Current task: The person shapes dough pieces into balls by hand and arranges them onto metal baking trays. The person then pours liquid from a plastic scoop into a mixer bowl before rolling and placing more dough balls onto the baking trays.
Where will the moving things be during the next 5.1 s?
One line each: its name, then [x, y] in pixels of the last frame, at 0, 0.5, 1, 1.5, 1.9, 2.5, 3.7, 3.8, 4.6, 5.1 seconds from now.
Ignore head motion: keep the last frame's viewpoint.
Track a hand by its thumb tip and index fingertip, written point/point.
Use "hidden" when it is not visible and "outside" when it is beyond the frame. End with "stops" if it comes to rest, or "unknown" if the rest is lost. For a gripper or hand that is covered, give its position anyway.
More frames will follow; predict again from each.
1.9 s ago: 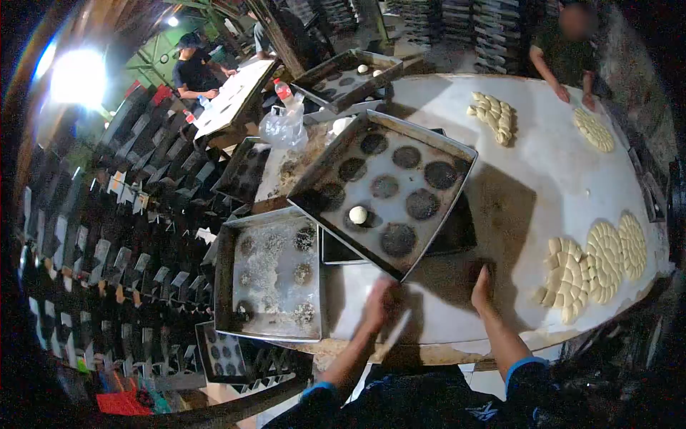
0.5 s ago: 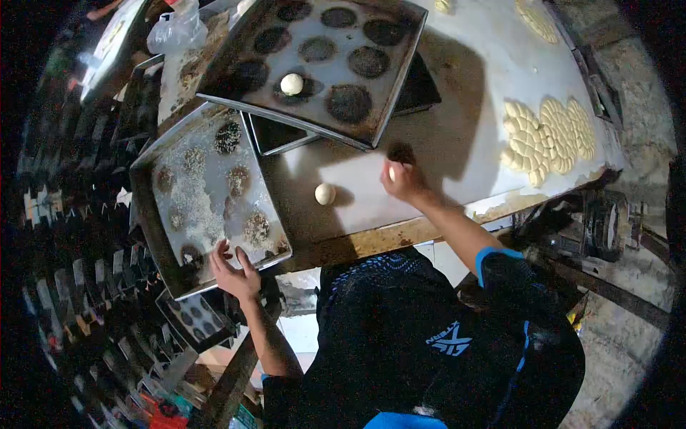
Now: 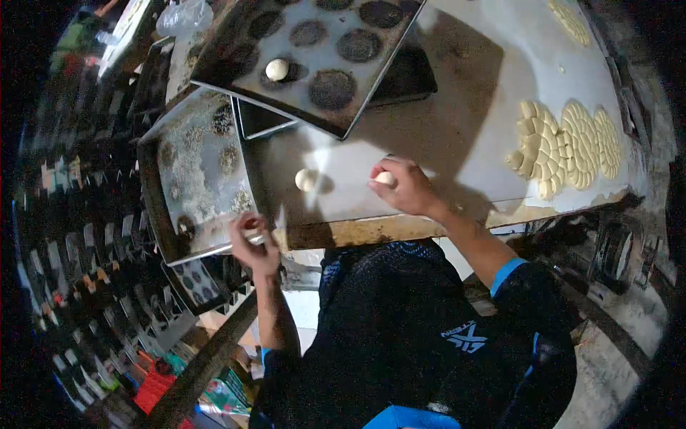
small round dough ball: [385, 179] [299, 198] [216, 219] [200, 204] [258, 127] [325, 85] stops
small round dough ball: [305, 179] [305, 179] [305, 179] [305, 179] [305, 179] [305, 179] [317, 173] [306, 176] [242, 194] [204, 207]
left hand: [261, 218]/[250, 209] [384, 179]/[378, 154] [206, 228]/[201, 212] [168, 245]/[161, 246] [173, 238]/[170, 240] [176, 239]/[172, 241] [177, 253]/[172, 253] [186, 258]/[180, 259] [326, 177]/[322, 159] [178, 240]/[170, 235]
right hand: [376, 183]/[378, 175] [415, 182]/[419, 159] [221, 223]/[199, 209] [201, 208]/[189, 199] [244, 146]/[246, 117] [336, 89]/[312, 66] [307, 160]/[305, 160] [296, 171]/[293, 168] [371, 201]/[363, 172] [203, 216]/[189, 201]

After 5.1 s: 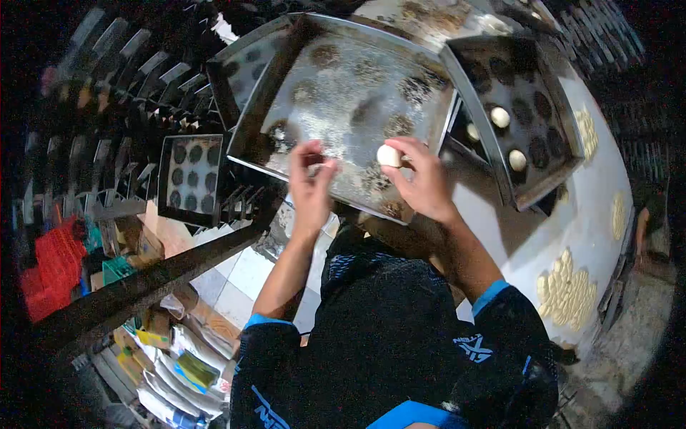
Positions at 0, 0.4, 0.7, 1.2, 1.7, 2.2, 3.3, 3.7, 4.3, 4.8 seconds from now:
small round dough ball: [389, 156] [337, 130] [445, 104] [480, 73] stops
small round dough ball: hidden hidden hidden hidden hidden hidden [497, 238] [520, 271] [525, 264] [528, 258]
small round dough ball: hidden hidden hidden hidden hidden hidden [496, 231] [462, 226] hidden hidden
left hand: [334, 158]/[322, 142] [266, 138]/[254, 133] [284, 138]/[274, 134] [287, 137]/[275, 133] [516, 284]/[538, 263] [567, 266]/[571, 264] [498, 234]/[499, 224] [461, 228]/[461, 213] [449, 241]/[459, 233] [425, 204]/[429, 201]
right hand: [390, 164]/[391, 139] [345, 131]/[333, 111] [444, 103]/[439, 86] [482, 85]/[491, 60] [524, 276]/[526, 274] [526, 300]/[528, 300] [498, 237]/[507, 236] [523, 269]/[525, 268] [508, 277]/[512, 269] [524, 252]/[532, 247]

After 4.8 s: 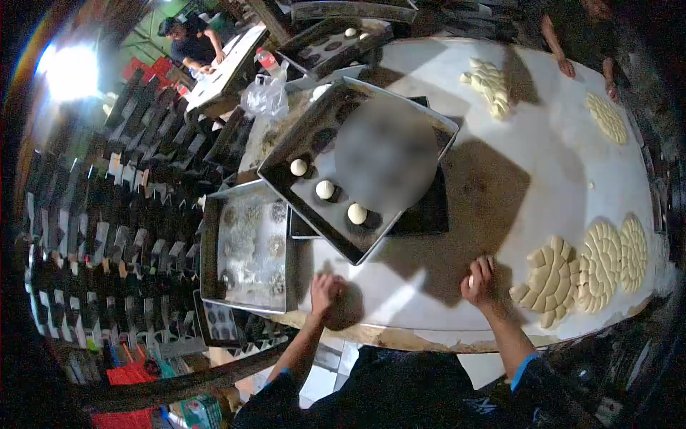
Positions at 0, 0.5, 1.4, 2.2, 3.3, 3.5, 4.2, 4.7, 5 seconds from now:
small round dough ball: [472, 281] [436, 288] [363, 299] hidden hidden [328, 293] [241, 248] [301, 197] [351, 152]
left hand: [334, 286]/[340, 281] [335, 270]/[337, 263] [305, 298]/[297, 275] [254, 288]/[243, 279] [383, 300]/[393, 286] [320, 297]/[320, 281] [204, 288]/[199, 285] [214, 280]/[212, 280] [217, 279]/[215, 280]
right hand: [464, 277]/[468, 267] [475, 253]/[480, 240] [355, 296]/[362, 285] [376, 259]/[381, 256] [401, 309]/[405, 282] [322, 307]/[320, 283] [239, 250]/[232, 243] [284, 206]/[295, 186] [345, 159]/[347, 143]

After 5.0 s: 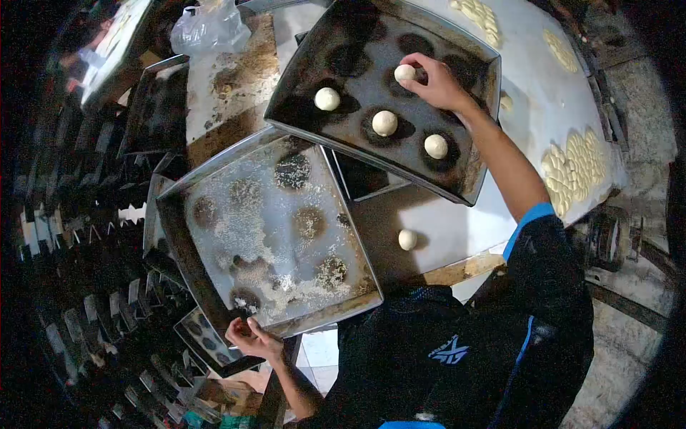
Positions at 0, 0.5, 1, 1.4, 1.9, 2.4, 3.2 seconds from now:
small round dough ball: [407, 238] [405, 240] [413, 234] [419, 229] [425, 223] [416, 248] [272, 228]
left hand: [246, 316]/[240, 318] [249, 318]/[242, 321] [249, 318]/[243, 321] [249, 320]/[244, 324] [429, 267]/[422, 259] [426, 261]/[418, 244] [252, 320]/[242, 321]
right hand: [407, 82]/[406, 63] [399, 248]/[399, 231] [400, 231]/[400, 228] [400, 223]/[400, 223] [441, 244]/[441, 222] [435, 264]/[429, 241] [275, 237]/[252, 219]

